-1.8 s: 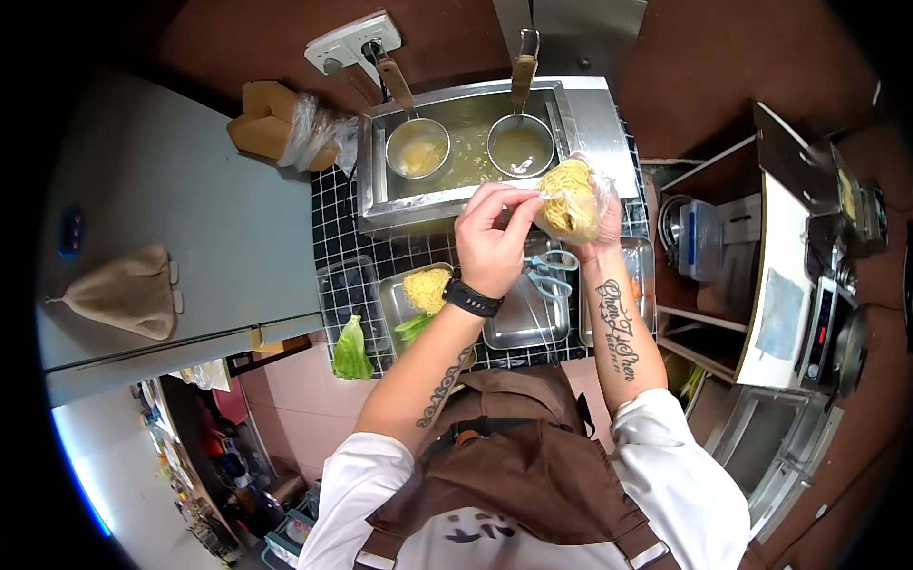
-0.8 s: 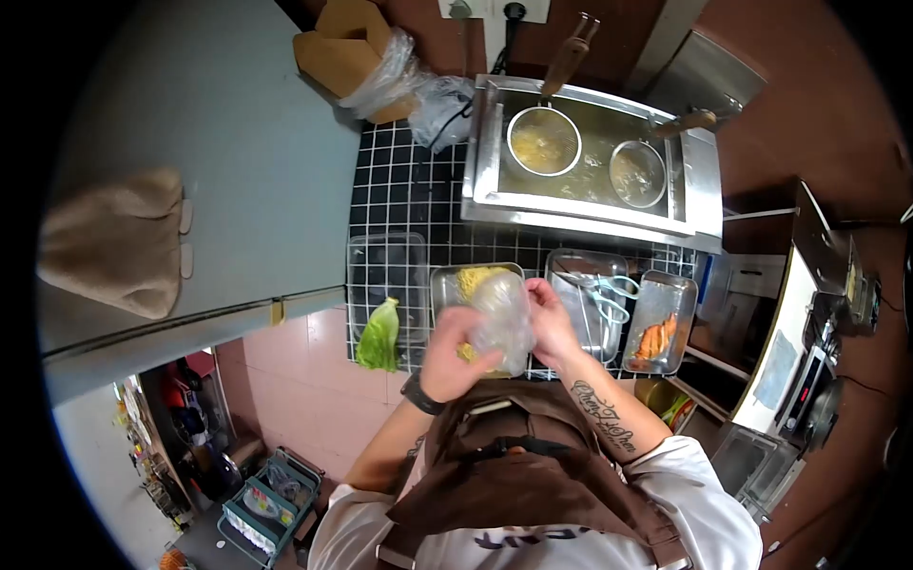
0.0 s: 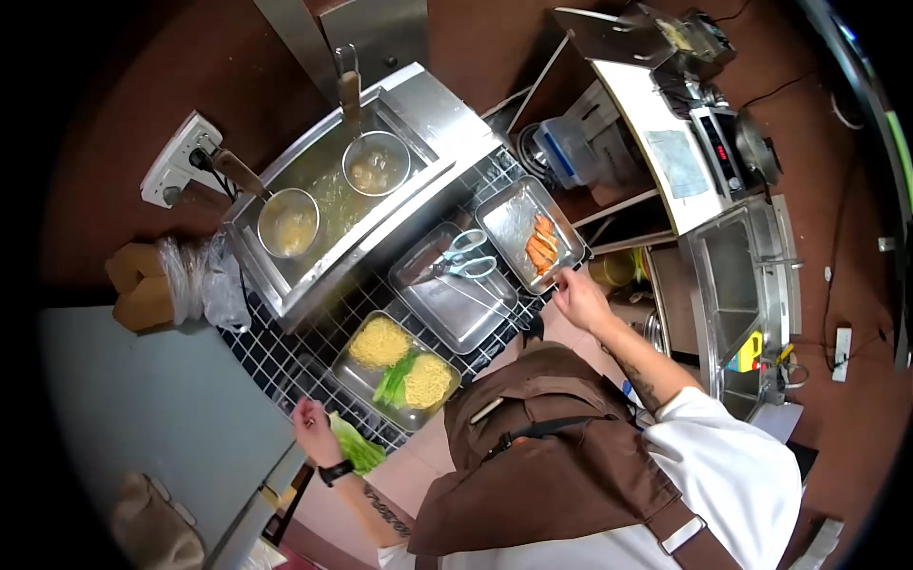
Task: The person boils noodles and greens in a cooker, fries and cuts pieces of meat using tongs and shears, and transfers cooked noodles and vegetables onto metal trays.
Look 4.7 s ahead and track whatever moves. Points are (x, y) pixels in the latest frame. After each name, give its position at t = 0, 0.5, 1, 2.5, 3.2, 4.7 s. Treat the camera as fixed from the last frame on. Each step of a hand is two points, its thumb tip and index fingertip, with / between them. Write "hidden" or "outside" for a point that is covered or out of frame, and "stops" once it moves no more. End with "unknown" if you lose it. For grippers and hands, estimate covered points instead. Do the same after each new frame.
metal tongs: hidden hidden (734, 83) (708, 36) (707, 44) (515, 314)
fried meat cutlet: hidden hidden (716, 31) (690, 22) (692, 27) (514, 215)
left hand: (316, 402)/(305, 397) (523, 380)/(515, 377) unknown
right hand: (552, 298)/(557, 287) (516, 301)/(507, 294) (746, 106)/(739, 96) (719, 48)/(719, 50) (713, 59)/(712, 60) (553, 269)/(548, 265)

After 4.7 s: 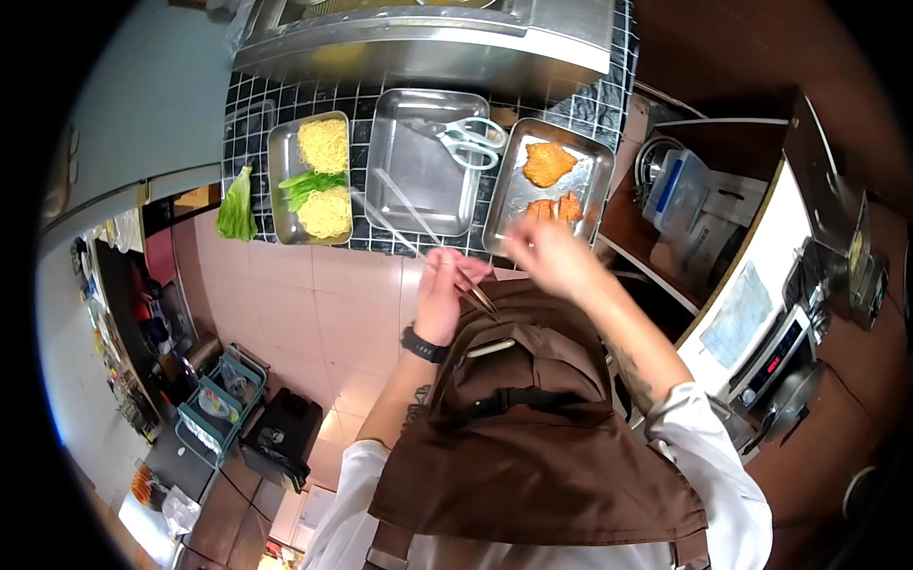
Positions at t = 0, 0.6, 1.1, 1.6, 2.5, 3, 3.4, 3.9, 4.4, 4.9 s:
metal tongs: (425, 242) (498, 234) (523, 215) (526, 241) (527, 211) (530, 213) (530, 206) (531, 199) (528, 200) (522, 206)
light blue kitchen shears: (459, 138) (591, 193) (577, 213) (573, 216) (605, 227) (586, 221) (588, 213) (588, 207) (583, 237) (582, 234)
left hand: (445, 251)/(463, 254) (487, 273)/(483, 278) (521, 242)/(513, 255) (528, 252)/(532, 265) (524, 223)/(528, 235) (512, 236)/(515, 250) (511, 227)/(512, 242) stops
right hand: (506, 248)/(509, 239) (597, 213)/(600, 195) (597, 231)/(593, 222) (589, 232)/(583, 225) (612, 248)/(608, 245) (596, 237)/(593, 244) (594, 224)/(595, 236) (593, 214)/(595, 231) (589, 254)/(590, 264) (588, 246)/(591, 258)

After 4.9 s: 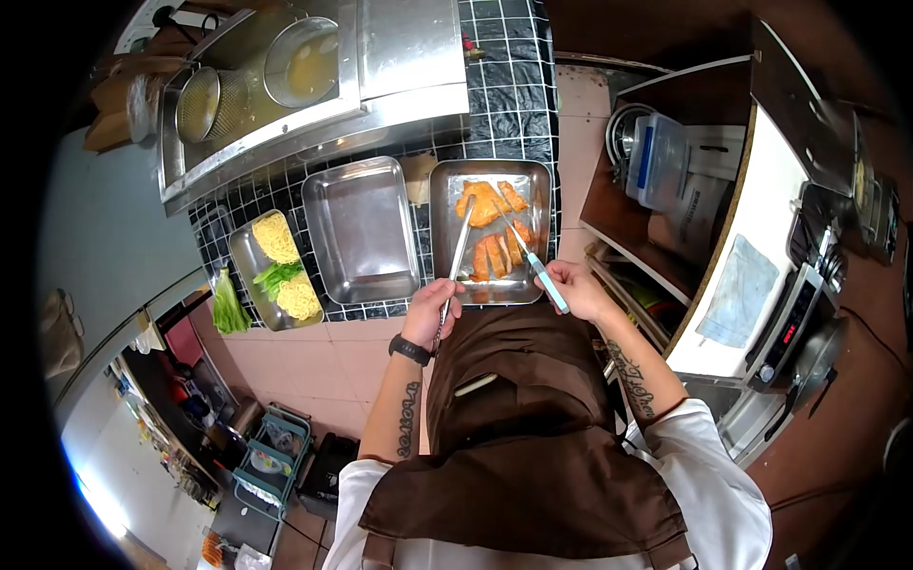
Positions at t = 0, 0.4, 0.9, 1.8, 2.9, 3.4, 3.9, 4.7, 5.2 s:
metal tongs: (458, 256) (459, 253) (460, 252) (461, 256) (457, 261) (452, 256) (447, 252) (445, 274) (446, 267)
light blue kitchen shears: (534, 262) (528, 251) (527, 238) (523, 265) (527, 251) (521, 229) (535, 260) (521, 268) (515, 266)
left hand: (448, 282)/(460, 291) (445, 284)/(453, 296) (444, 280)/(449, 294) (446, 284)/(457, 296) (437, 290)/(443, 304) (428, 284)/(433, 298) (430, 278)/(441, 292) (436, 286)/(449, 296) (434, 295)/(442, 306)
right hand: (537, 279)/(544, 290) (530, 266)/(540, 282) (527, 248)/(537, 268) (522, 284)/(534, 294) (527, 264)/(541, 281) (523, 236)/(543, 259) (534, 275)/(545, 290) (516, 284)/(538, 297) (513, 283)/(534, 297)

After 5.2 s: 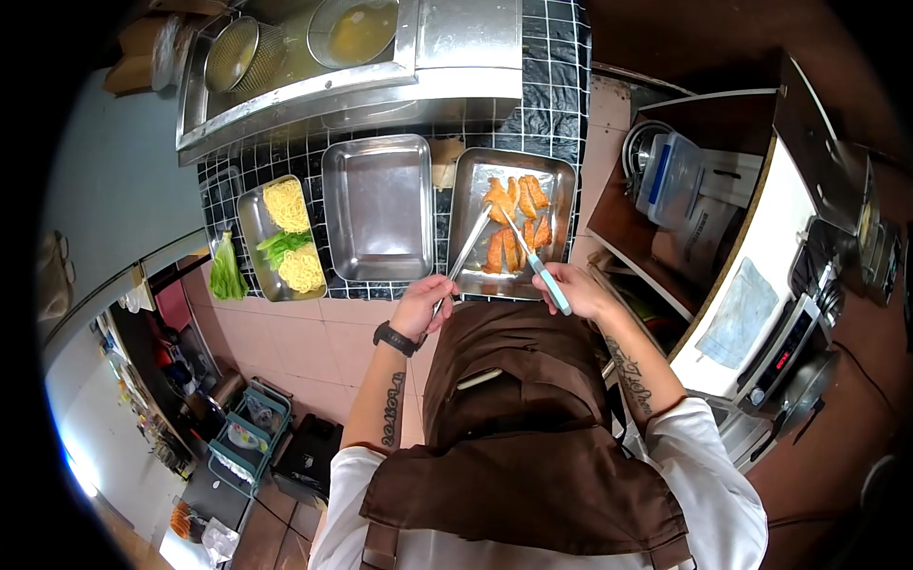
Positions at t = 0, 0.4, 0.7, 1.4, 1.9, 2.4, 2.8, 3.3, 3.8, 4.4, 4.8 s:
metal tongs: (464, 254) (463, 252) (453, 246) (455, 236) (446, 251) (467, 286) (435, 252) (663, 286) (883, 262) (877, 247) (893, 269)
light blue kitchen shears: (534, 261) (530, 253) (522, 246) (535, 251) (562, 280) (555, 298) (521, 240) hidden hidden hidden hidden
fried meat cutlet: hidden hidden hidden hidden hidden hidden hidden (862, 216) (862, 216) (864, 216) (885, 232)
left hand: (448, 280)/(455, 293) (437, 279)/(442, 293) (428, 272)/(432, 287) (444, 272)/(442, 287) (437, 286)/(433, 296) (450, 311)/(442, 311) (424, 303)/(427, 292) (666, 323)/(672, 270) (713, 259)/(712, 230) (719, 256)/(718, 239) (722, 260)/(718, 240)
right hand: (530, 277)/(548, 293) (525, 266)/(543, 287) (517, 256)/(532, 279) (528, 270)/(539, 292) (551, 302)/(580, 311) (552, 326)/(575, 324) (547, 282)/(558, 268) (666, 327)/(670, 283) (882, 276)/(879, 275) (880, 269)/(878, 266) (889, 291)/(885, 290)

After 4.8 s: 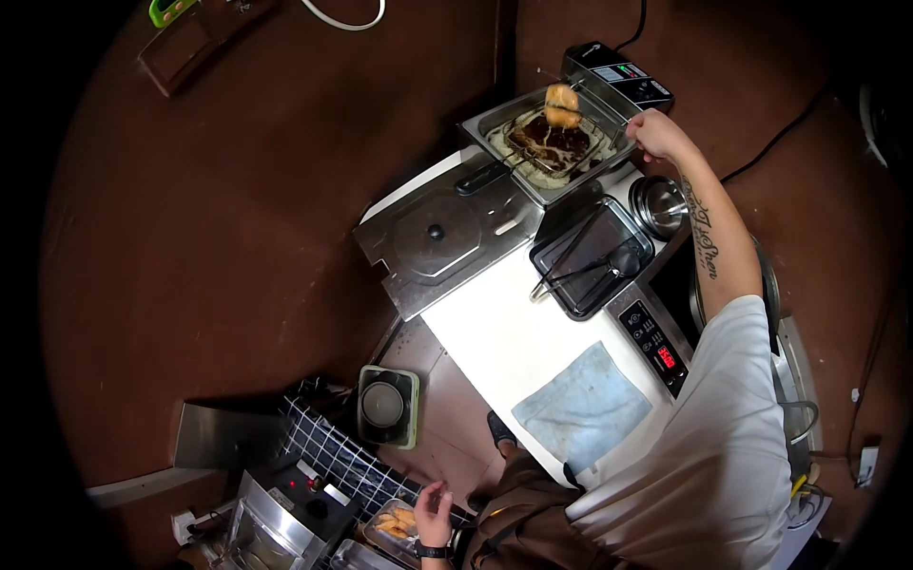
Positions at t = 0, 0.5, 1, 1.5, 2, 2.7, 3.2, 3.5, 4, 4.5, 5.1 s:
metal tongs: (599, 117) (598, 142) (598, 139) (513, 253) (424, 562) outside outside outside outside (419, 569) outside
light blue kitchen shears: hidden hidden hidden (432, 518) (432, 518) (432, 518) (431, 519) (440, 517) (452, 532) (452, 531) (460, 542)
fried meat cutlet: (562, 105) (568, 126) (568, 105) (461, 179) (408, 537) (409, 538) (409, 538) (409, 538) (409, 538) (410, 536) (413, 545)
left hand: (449, 495)/(441, 483) (432, 510)/(426, 499) (431, 523)/(424, 513) (427, 563)/(420, 551) outside outside outside outside outside outside outside
right hand: (629, 132)/(629, 138) (626, 155)/(624, 150) (616, 156)/(620, 153) (535, 275)/(530, 275) (448, 566)/(449, 563) outside (428, 541)/(426, 537) (444, 540)/(445, 535) (449, 557)/(450, 546) (451, 553)/(454, 544) (448, 569)/(461, 560)

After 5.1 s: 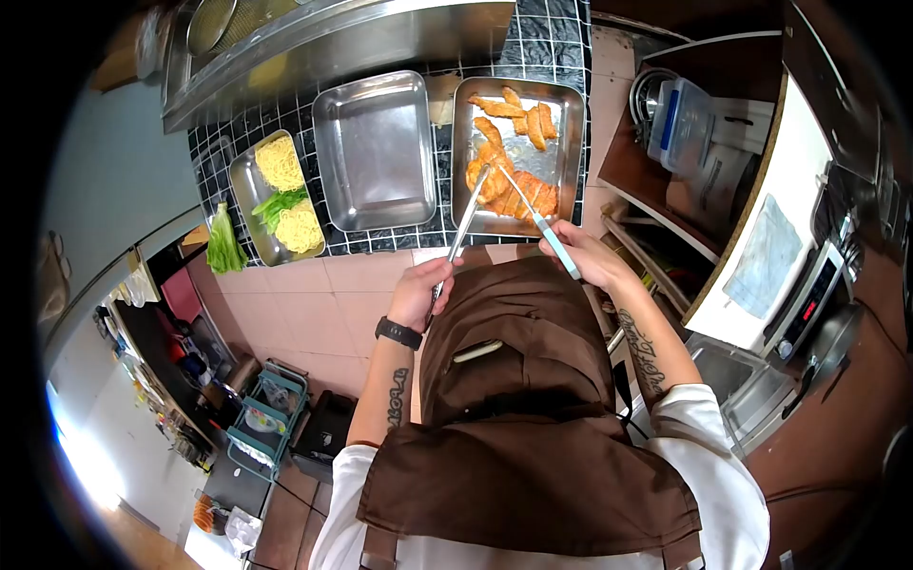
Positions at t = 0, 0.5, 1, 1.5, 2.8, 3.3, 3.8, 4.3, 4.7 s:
light blue kitchen shears: (541, 224) (538, 219) (525, 200) (531, 202) (528, 233) (539, 225) (532, 207) (531, 188) (534, 241)
left hand: (446, 263)/(461, 264) (437, 265)/(450, 265) (435, 261)/(448, 264) (429, 260)/(443, 264) (439, 265)/(457, 266) (438, 266)/(452, 267) (429, 260)/(442, 263) (424, 256)/(437, 259) (436, 256)/(450, 259)
right hand: (538, 245)/(547, 248) (536, 234)/(547, 244) (519, 214)/(544, 230) (533, 213)/(550, 229) (527, 245)/(547, 256) (537, 239)/(555, 247) (535, 217)/(546, 232) (533, 203)/(554, 219) (530, 258)/(547, 268)

